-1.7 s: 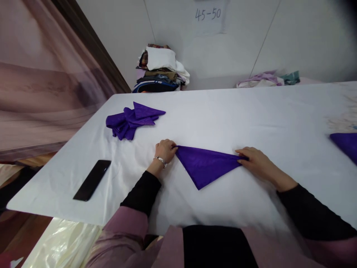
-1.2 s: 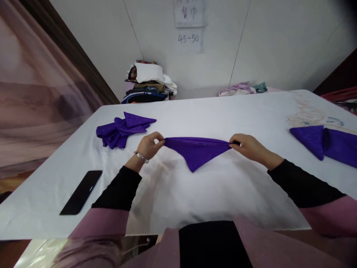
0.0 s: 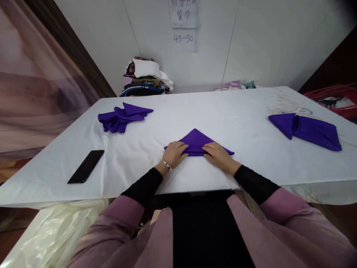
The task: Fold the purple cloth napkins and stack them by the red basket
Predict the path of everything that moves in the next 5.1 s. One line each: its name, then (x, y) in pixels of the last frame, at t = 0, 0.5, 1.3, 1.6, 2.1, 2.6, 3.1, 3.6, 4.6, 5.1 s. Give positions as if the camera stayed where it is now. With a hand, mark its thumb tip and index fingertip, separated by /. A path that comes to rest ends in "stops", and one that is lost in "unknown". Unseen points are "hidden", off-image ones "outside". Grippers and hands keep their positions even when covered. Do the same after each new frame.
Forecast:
left hand: (187, 153)/(188, 147) (187, 153)/(188, 155) (205, 160)/(202, 146) (205, 160)/(203, 146) (201, 160)/(202, 146) (176, 151)/(173, 145) (173, 150)/(169, 152) (167, 146)/(164, 151) (163, 150)/(164, 152) (166, 148)/(164, 152)
right hand: (205, 154)/(200, 150) (205, 155)/(200, 156) (212, 161)/(206, 156) (230, 166)/(225, 157) (193, 160)/(194, 145) (196, 164)/(194, 151) unknown

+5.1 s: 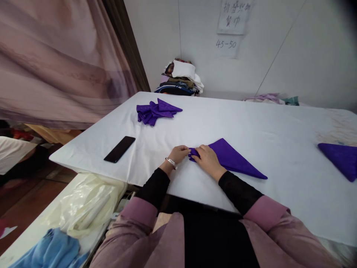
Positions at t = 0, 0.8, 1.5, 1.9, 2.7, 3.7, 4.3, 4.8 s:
left hand: (191, 150)/(189, 153) (191, 154)/(188, 159) (189, 154)/(190, 157) (189, 151)/(189, 154) (196, 158)/(192, 160) (194, 152)/(190, 150) (193, 155)/(192, 148) (196, 159)/(195, 149)
right hand: (193, 156)/(195, 154) (196, 153)/(195, 154) (196, 156)/(196, 159) (195, 155)/(195, 157) (199, 152)/(197, 153) (199, 151)/(196, 151) (196, 156)/(196, 157) (196, 156)/(196, 159)

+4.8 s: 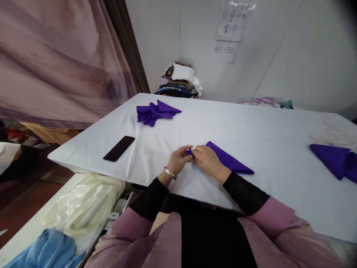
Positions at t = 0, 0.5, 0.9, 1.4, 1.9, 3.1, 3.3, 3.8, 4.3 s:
purple cloth napkin: (219, 156) (213, 156) (212, 155) (217, 161) (214, 163) (224, 170) stops
left hand: (194, 158)/(193, 148) (191, 153)/(188, 152) (188, 153)/(186, 152) (186, 166)/(189, 167) (187, 182)/(192, 184) (214, 165)/(215, 162) (213, 164)/(214, 160) (220, 162)/(217, 158) (231, 156)/(228, 160)
right hand: (194, 156)/(194, 158) (212, 169)/(209, 158) (250, 168)/(242, 163) (250, 173)/(241, 162) (212, 193)/(207, 173) (231, 163)/(231, 163) (231, 160)/(232, 163) (232, 159)/(239, 164) (236, 156)/(241, 163)

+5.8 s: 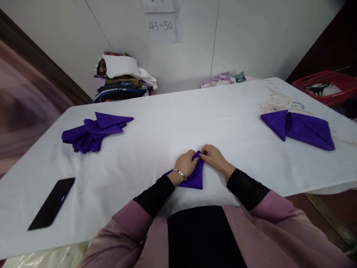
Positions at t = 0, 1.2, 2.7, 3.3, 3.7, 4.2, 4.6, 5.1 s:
purple cloth napkin: (193, 176) (192, 170) (202, 157) (194, 156) stops
left hand: (196, 158)/(196, 154) (173, 184)/(185, 170) (198, 162)/(196, 150) (212, 174)/(211, 156) (203, 172)/(204, 157) (174, 171)/(173, 167) (173, 166)/(172, 170) (172, 167)/(172, 169)
right hand: (201, 155)/(202, 156) (208, 159)/(198, 158) (212, 160)/(214, 163) (218, 157)/(215, 154) (199, 172)/(198, 153) stops

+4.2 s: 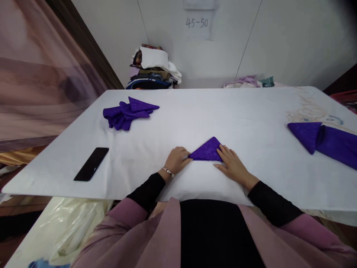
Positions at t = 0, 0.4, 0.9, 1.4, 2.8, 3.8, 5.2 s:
left hand: (191, 159)/(190, 155) (191, 155)/(190, 158) (189, 156)/(189, 157) (183, 153)/(186, 154) (197, 155)/(199, 153) (213, 154)/(214, 144) (216, 156)/(216, 143)

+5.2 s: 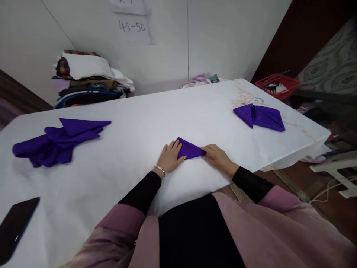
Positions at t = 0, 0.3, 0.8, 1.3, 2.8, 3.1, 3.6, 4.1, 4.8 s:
left hand: (185, 156)/(183, 144) (186, 156)/(182, 144) (187, 159)/(185, 144) (195, 153)/(197, 146) (191, 154)/(196, 147) (192, 155)/(195, 147) (183, 163)/(180, 149) (183, 157)/(176, 144) (189, 158)/(188, 145)
right hand: (203, 156)/(200, 150) (203, 153)/(200, 153) (209, 154)/(206, 151) (207, 153)/(204, 149) (203, 161)/(197, 155) (189, 171)/(190, 149) (192, 171)/(192, 153) (192, 171)/(192, 153) (186, 167)/(188, 147)

